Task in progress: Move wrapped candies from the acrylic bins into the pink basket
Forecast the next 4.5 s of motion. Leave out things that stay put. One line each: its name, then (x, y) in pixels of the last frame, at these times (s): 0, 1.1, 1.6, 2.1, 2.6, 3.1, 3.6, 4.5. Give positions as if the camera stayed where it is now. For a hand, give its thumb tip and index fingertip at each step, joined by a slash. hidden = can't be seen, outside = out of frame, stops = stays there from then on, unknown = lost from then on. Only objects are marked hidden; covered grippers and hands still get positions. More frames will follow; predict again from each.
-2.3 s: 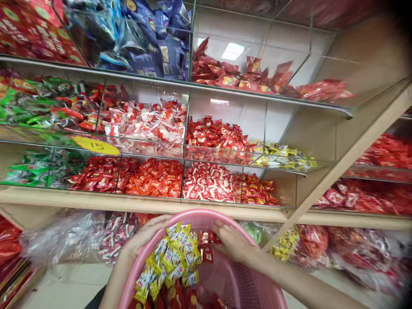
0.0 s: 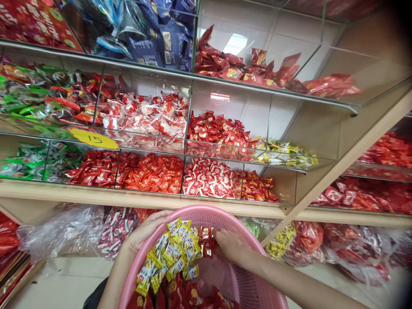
pink plastic basket: (203, 268) (203, 270) (204, 270) (203, 270) (203, 271) (203, 270) (202, 270) (203, 248)
right hand: (219, 248)/(217, 242) (222, 249)/(216, 231) (221, 253)/(215, 231) (223, 244)/(219, 236) (224, 259)/(218, 245) (227, 263)/(224, 258) (224, 256)/(218, 257) (238, 137)/(235, 136)

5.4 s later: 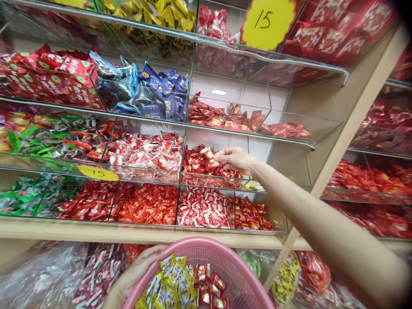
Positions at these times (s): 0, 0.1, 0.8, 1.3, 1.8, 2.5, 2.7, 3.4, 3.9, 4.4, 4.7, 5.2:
pink plastic basket: (200, 282) (200, 281) (200, 280) (201, 277) (201, 277) (201, 272) (200, 271) (200, 271) (199, 268) (198, 281) (198, 277) (200, 283)
small cluster of red and gold candies: (209, 287) (210, 287) (210, 286) (209, 283) (211, 284) (210, 279) (209, 278) (210, 278) (209, 276) (211, 285) (211, 283) (213, 288)
handful of red wrapped candies: hidden hidden hidden hidden hidden hidden hidden (211, 154) (229, 147) (225, 227) (222, 234) (240, 187)
right hand: (215, 159)/(216, 161) (214, 161)/(216, 163) (205, 166)/(206, 157) (211, 176)/(207, 167) (211, 175)/(207, 167) (204, 160)/(203, 154) (202, 166)/(201, 160) (208, 154)/(208, 149) (233, 136)/(228, 140) (224, 218)/(222, 217) (223, 222)/(217, 223) (233, 187)/(228, 176)

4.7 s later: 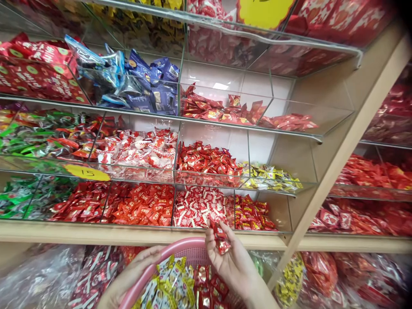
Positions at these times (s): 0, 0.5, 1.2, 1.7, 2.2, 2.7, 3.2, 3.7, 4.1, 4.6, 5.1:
pink plastic basket: (194, 282) (196, 288) (197, 280) (196, 279) (196, 287) outside outside outside outside outside outside
small cluster of red and gold candies: (209, 288) (210, 294) (209, 286) (208, 286) (209, 291) (211, 296) (210, 302) (210, 300) (212, 301) (211, 301) hidden
handful of red wrapped candies: (220, 237) (238, 186) (225, 163) (223, 160) (228, 154) (210, 262) (204, 267) (200, 271) (202, 272) (203, 274) (202, 271)
right hand: (220, 223)/(214, 225) (229, 186)/(224, 174) (222, 172)/(220, 164) (219, 167)/(221, 162) (221, 162)/(222, 151) (215, 272)/(206, 259) unknown

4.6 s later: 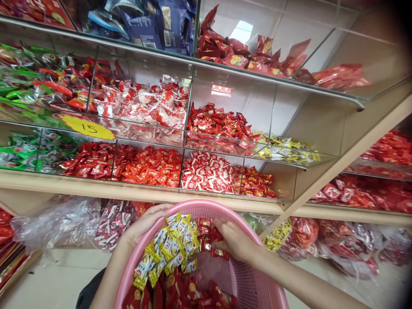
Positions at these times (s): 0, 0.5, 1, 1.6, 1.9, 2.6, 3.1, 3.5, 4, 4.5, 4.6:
right hand: (216, 245)/(215, 232) (206, 234)/(201, 228) (206, 244)/(204, 229) (215, 231)/(215, 222) (212, 231)/(214, 224) (220, 241)/(222, 229) (222, 235)/(220, 225) (224, 248)/(223, 250) (217, 248)/(219, 248) (218, 247)/(219, 243) (219, 247)/(221, 243)

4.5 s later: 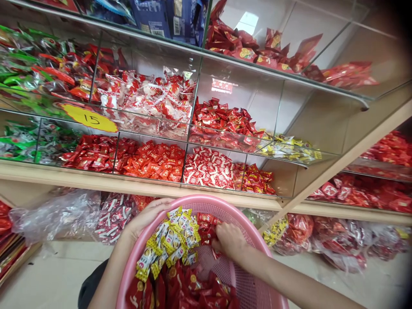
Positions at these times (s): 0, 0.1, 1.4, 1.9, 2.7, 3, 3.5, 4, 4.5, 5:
pink plastic basket: (202, 263) (202, 263) (200, 252) (201, 256) (201, 265) (201, 265) (202, 262) (202, 263) stops
right hand: (218, 240)/(220, 237) (219, 240)/(221, 237) (228, 244)/(225, 248) (224, 234)/(222, 227) (218, 235)/(217, 228) (212, 244)/(214, 247) (208, 252)/(210, 258) (214, 244)/(214, 239) (204, 245)/(212, 243) (211, 253)/(209, 239)

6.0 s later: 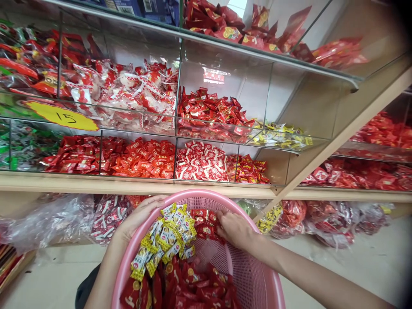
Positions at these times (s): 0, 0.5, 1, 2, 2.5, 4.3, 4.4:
pink plastic basket: (198, 260) (198, 258) (196, 241) (196, 228) (196, 227) (194, 220) (194, 219)
right hand: (221, 228)/(220, 222) (221, 224)/(198, 207) (224, 170)/(209, 152) (194, 116)/(197, 118) (196, 114)/(205, 116) (187, 114)/(193, 106) (188, 108)/(195, 106)

